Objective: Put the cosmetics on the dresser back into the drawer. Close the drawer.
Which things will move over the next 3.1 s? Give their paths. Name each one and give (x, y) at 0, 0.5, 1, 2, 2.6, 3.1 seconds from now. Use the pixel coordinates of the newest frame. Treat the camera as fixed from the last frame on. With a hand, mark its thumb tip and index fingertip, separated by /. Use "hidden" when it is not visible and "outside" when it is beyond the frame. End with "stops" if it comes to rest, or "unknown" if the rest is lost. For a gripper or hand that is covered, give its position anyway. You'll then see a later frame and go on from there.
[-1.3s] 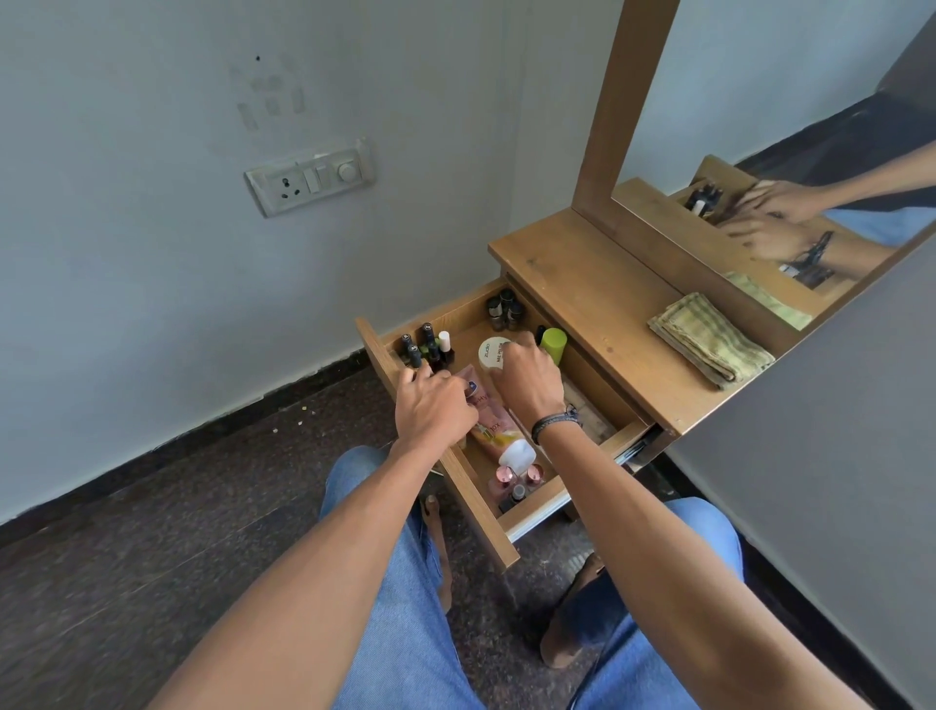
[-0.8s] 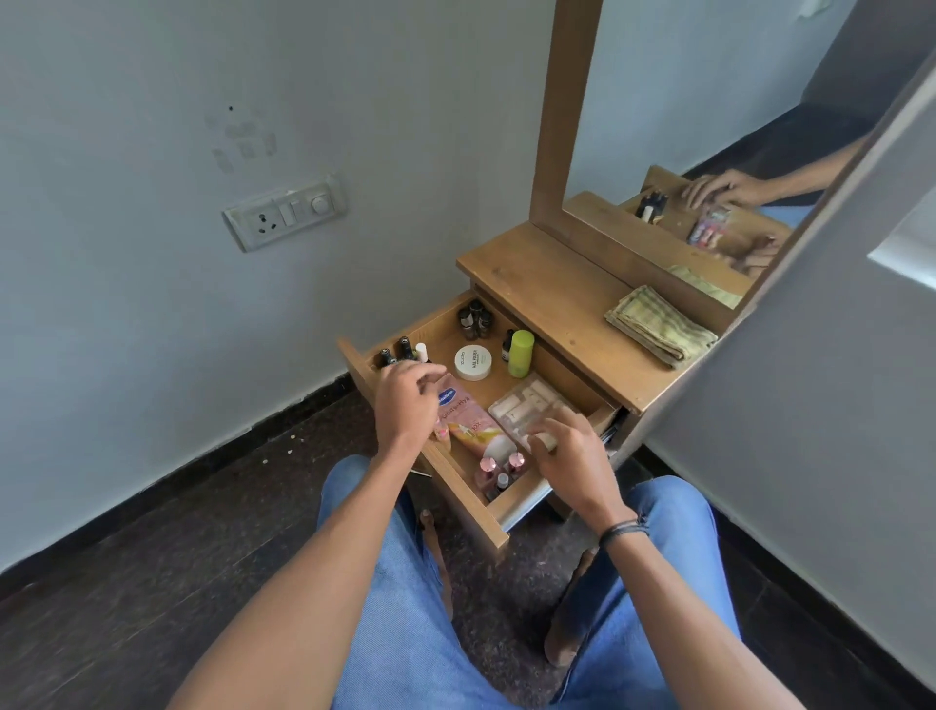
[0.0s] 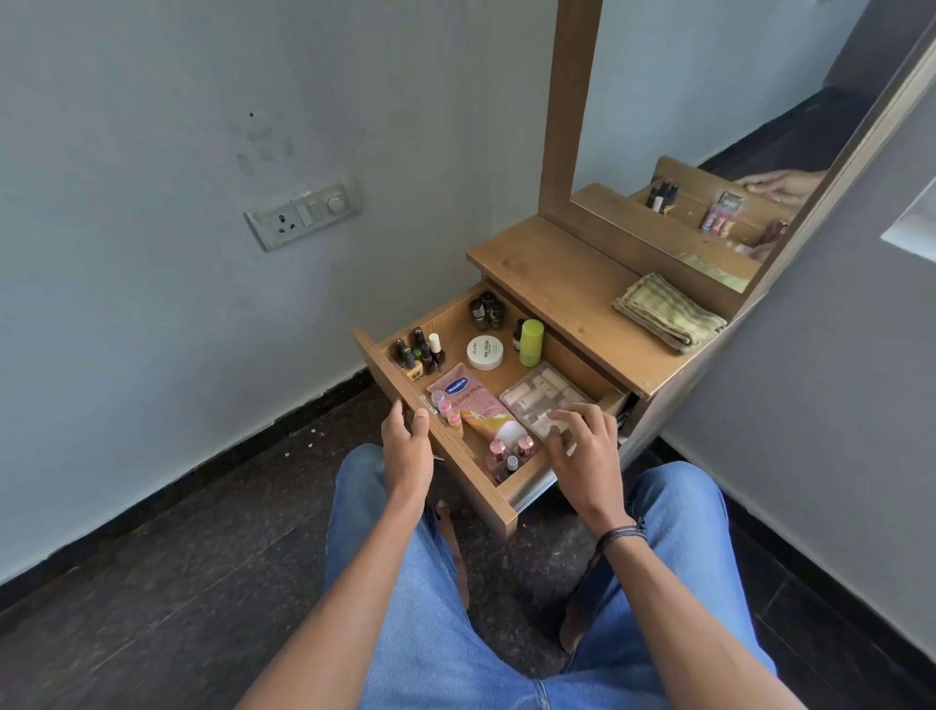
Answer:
wooden dresser drawer: (480, 404) (486, 394) (497, 389) (524, 363) (544, 344) (543, 345)
left hand: (416, 408)/(396, 395) (420, 408)/(401, 395) (450, 389)/(430, 377) (515, 376)/(502, 342) (555, 379)/(552, 349) (555, 385)/(553, 349)
right hand: (555, 433)/(553, 419) (488, 514)/(496, 451) (516, 483)/(527, 446) (587, 424)/(617, 376) (633, 401)/(640, 346) (631, 395)/(638, 357)

